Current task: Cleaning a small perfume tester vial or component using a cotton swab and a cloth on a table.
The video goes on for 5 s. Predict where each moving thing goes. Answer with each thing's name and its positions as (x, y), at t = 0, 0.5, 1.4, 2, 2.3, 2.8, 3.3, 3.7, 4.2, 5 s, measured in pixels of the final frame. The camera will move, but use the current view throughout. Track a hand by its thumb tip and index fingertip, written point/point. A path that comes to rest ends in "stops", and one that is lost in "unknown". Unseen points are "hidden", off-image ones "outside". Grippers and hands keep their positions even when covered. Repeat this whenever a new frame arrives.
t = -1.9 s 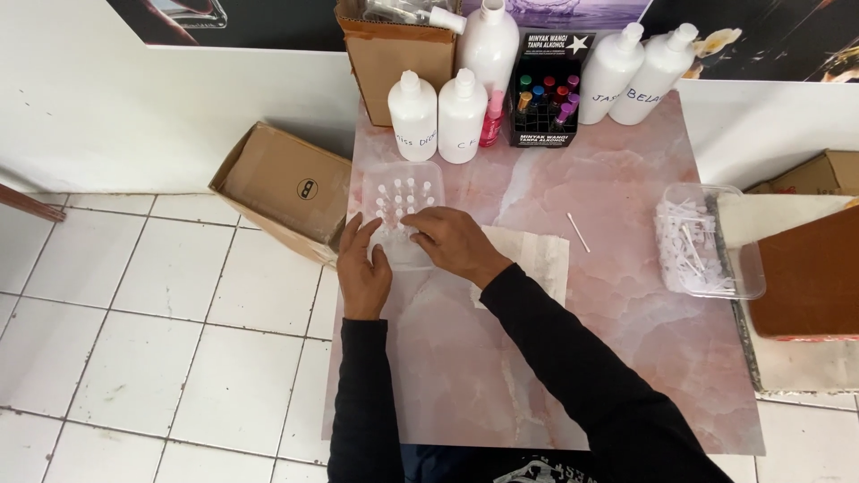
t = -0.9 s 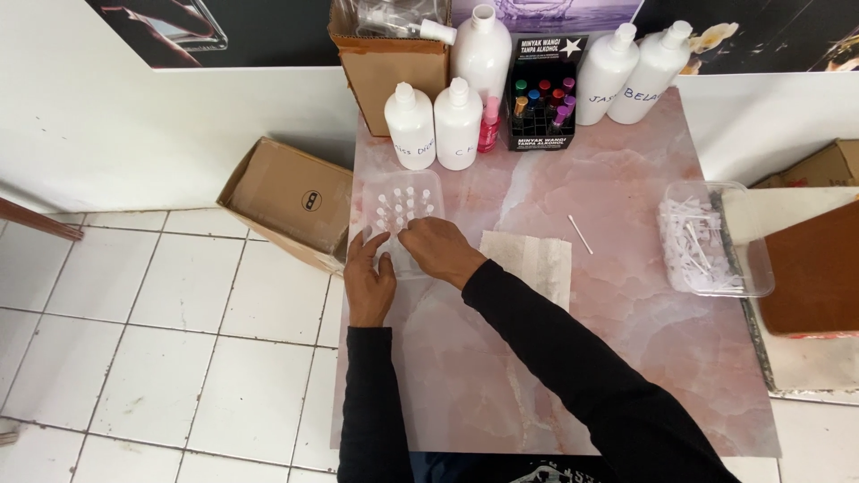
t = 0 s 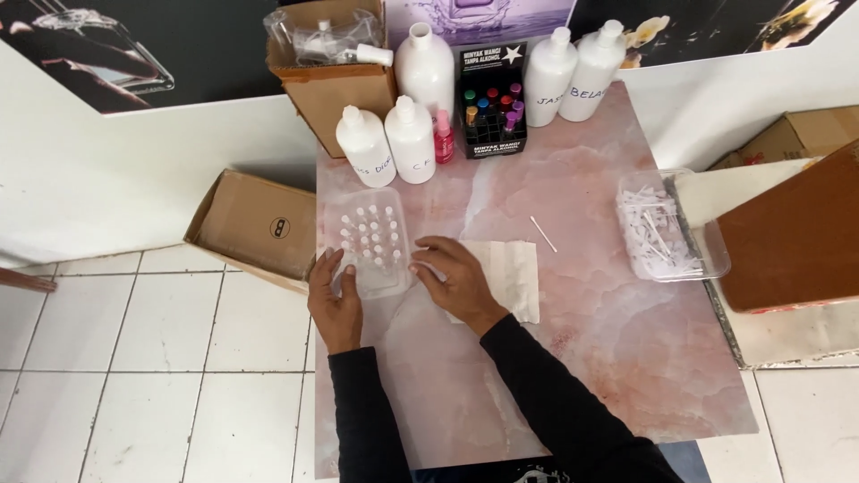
clear plastic tray of white-capped vials: (373, 241) (373, 241) (381, 239) (386, 234) (386, 234) (391, 228) (382, 230) stops
left hand: (349, 269)/(341, 252) (345, 261)/(346, 247) (360, 280)/(358, 261) (410, 286)/(409, 268) (419, 272)/(420, 256) (403, 263)/(410, 257) (464, 267)/(470, 263) (638, 242)/(651, 238) outside outside
right hand: (415, 263)/(411, 255) (409, 271)/(407, 255) (442, 228)/(422, 216) (426, 193)/(403, 187) (419, 185)/(399, 186) (431, 185)/(413, 177) (484, 247)/(471, 239) (673, 243)/(661, 236) outside (823, 231)/(843, 251)

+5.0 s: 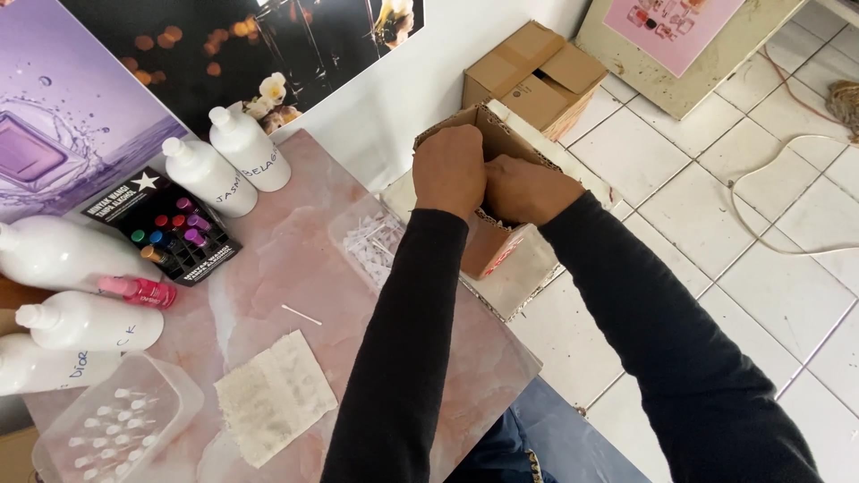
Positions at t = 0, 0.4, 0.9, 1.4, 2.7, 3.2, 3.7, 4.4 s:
off-white cloth: (275, 398) (275, 398) (275, 398) (275, 398) (275, 398) (275, 398) (275, 398) (316, 414)
small clear glass vial: hidden hidden hidden (424, 192) (258, 411) (260, 417) (256, 422) (252, 427)
left hand: (471, 154)/(470, 174) (471, 153)/(481, 143) (488, 124)/(497, 122) (412, 214)/(402, 183) (266, 410)/(251, 400) (265, 415)/(253, 404) (264, 418)/(249, 407) (262, 424)/(246, 415)
right hand: (473, 201)/(497, 205) (479, 191)/(497, 204) (513, 181)/(507, 177) (443, 193)/(437, 180) (266, 407)/(241, 409) (270, 407)/(249, 410) (281, 389)/(275, 369) (286, 405)/(301, 385)

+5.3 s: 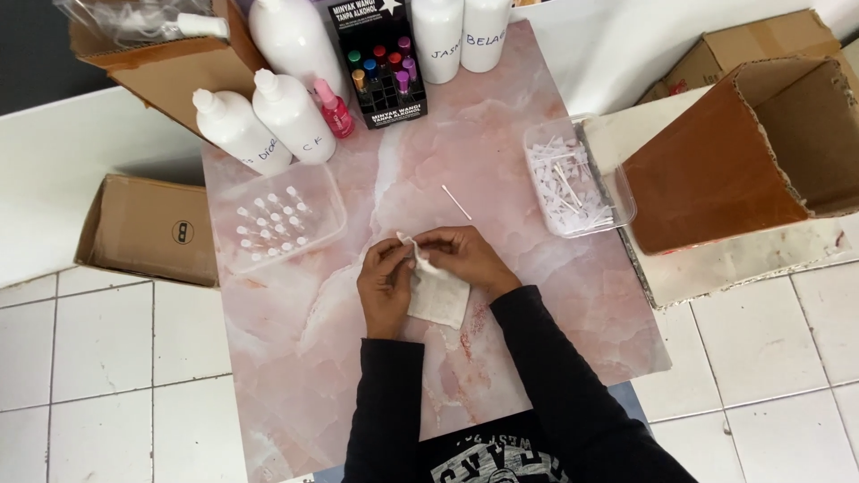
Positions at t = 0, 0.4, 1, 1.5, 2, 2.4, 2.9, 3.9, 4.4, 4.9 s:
left hand: (410, 259)/(411, 245) (410, 259)/(405, 244) (396, 254)/(391, 237) (411, 263)/(408, 246) (415, 260)/(405, 243) (387, 257)/(381, 235) (407, 258)/(401, 245) (409, 266)/(406, 253) (410, 262)/(398, 244) (405, 258)/(384, 238)

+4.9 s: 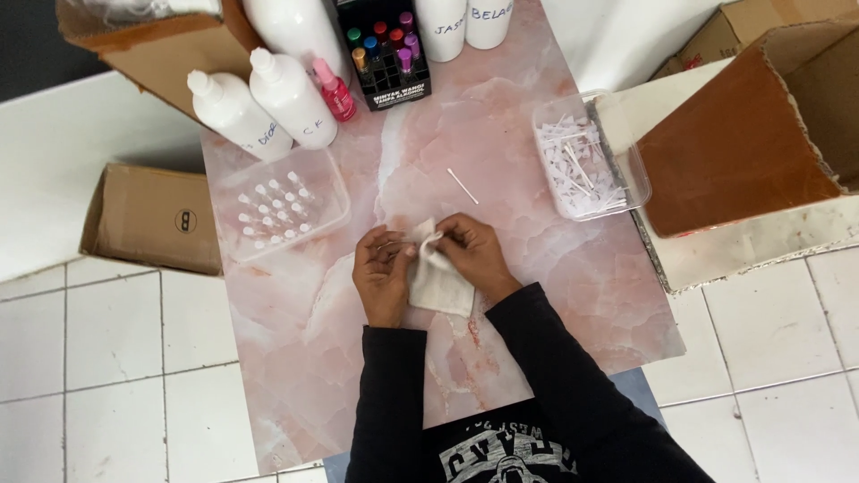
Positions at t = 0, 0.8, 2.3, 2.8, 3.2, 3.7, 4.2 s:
left hand: (411, 245)/(389, 225) (414, 250)/(414, 240) (383, 242)/(388, 238) (403, 240)/(408, 226) (425, 246)/(413, 227) (425, 250)/(416, 232) (418, 248)/(414, 231)
right hand: (430, 240)/(430, 233) (425, 250)/(421, 231) (420, 240)/(429, 218) (429, 244)/(427, 238) (434, 242)/(430, 236) (447, 232)/(438, 231) (448, 238)/(436, 229)

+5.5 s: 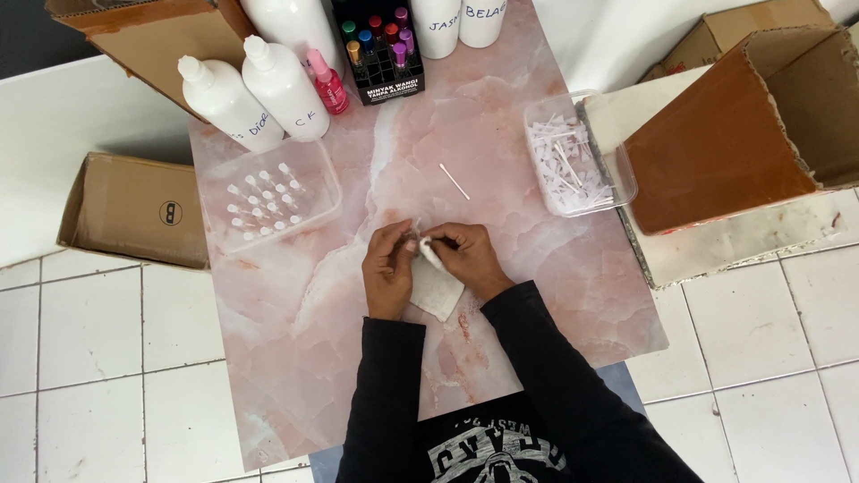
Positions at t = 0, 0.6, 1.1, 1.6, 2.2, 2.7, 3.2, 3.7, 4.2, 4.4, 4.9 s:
off-white cloth: (435, 282) (435, 277) (435, 280) (431, 284) (430, 285) (432, 282) (429, 285) (429, 287) (430, 276) (432, 277) (424, 254)
small clear glass vial: (412, 233) (416, 238) (422, 239) (414, 239) (416, 245) (413, 244) (409, 240) (411, 241) (406, 242) (410, 236) (400, 205)
left hand: (413, 240)/(410, 220) (418, 247)/(421, 230) (417, 240)/(415, 232) (414, 238)/(414, 236) (420, 245)/(419, 239) (414, 243)/(415, 238) (415, 245)/(406, 225) (417, 246)/(409, 229) (410, 243)/(407, 228) (411, 240)/(410, 226) (400, 209)/(398, 196)
right hand: (428, 241)/(417, 236) (427, 243)/(420, 228) (424, 248)/(421, 229) (426, 248)/(417, 242) (425, 248)/(417, 232) (427, 249)/(425, 230) (419, 249)/(414, 237) (418, 242)/(414, 236) (442, 213)/(427, 223) (435, 227)/(417, 223) (416, 197)/(409, 193)

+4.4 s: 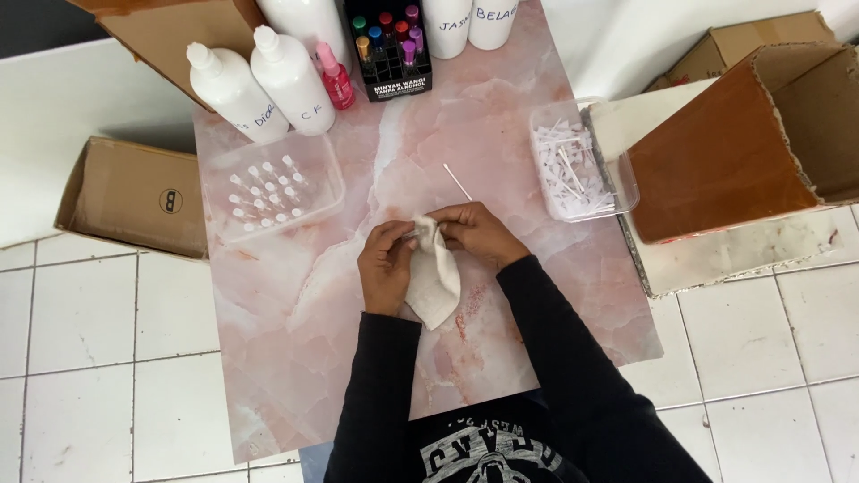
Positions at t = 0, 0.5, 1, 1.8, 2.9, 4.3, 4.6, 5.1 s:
off-white cloth: (432, 275) (425, 252) (423, 248) (422, 247) (421, 249) (420, 251) (423, 247) (425, 254)
small clear glass vial: (412, 233) (403, 202) (400, 202) (402, 205) (400, 210) (406, 206) (405, 209) (399, 214)
left hand: (413, 238)/(413, 223) (403, 206)/(402, 194) (409, 206)/(401, 194) (407, 208)/(401, 194) (396, 199)/(397, 193) (410, 209)/(406, 198) (411, 212)/(404, 204) (411, 219)/(403, 186)
right hand: (437, 225)/(419, 221) (420, 195)/(413, 190) (419, 190)/(410, 189) (419, 192)/(410, 194) (423, 197)/(415, 190) (411, 198)/(406, 194) (412, 198)/(415, 183) (413, 207)/(407, 201)

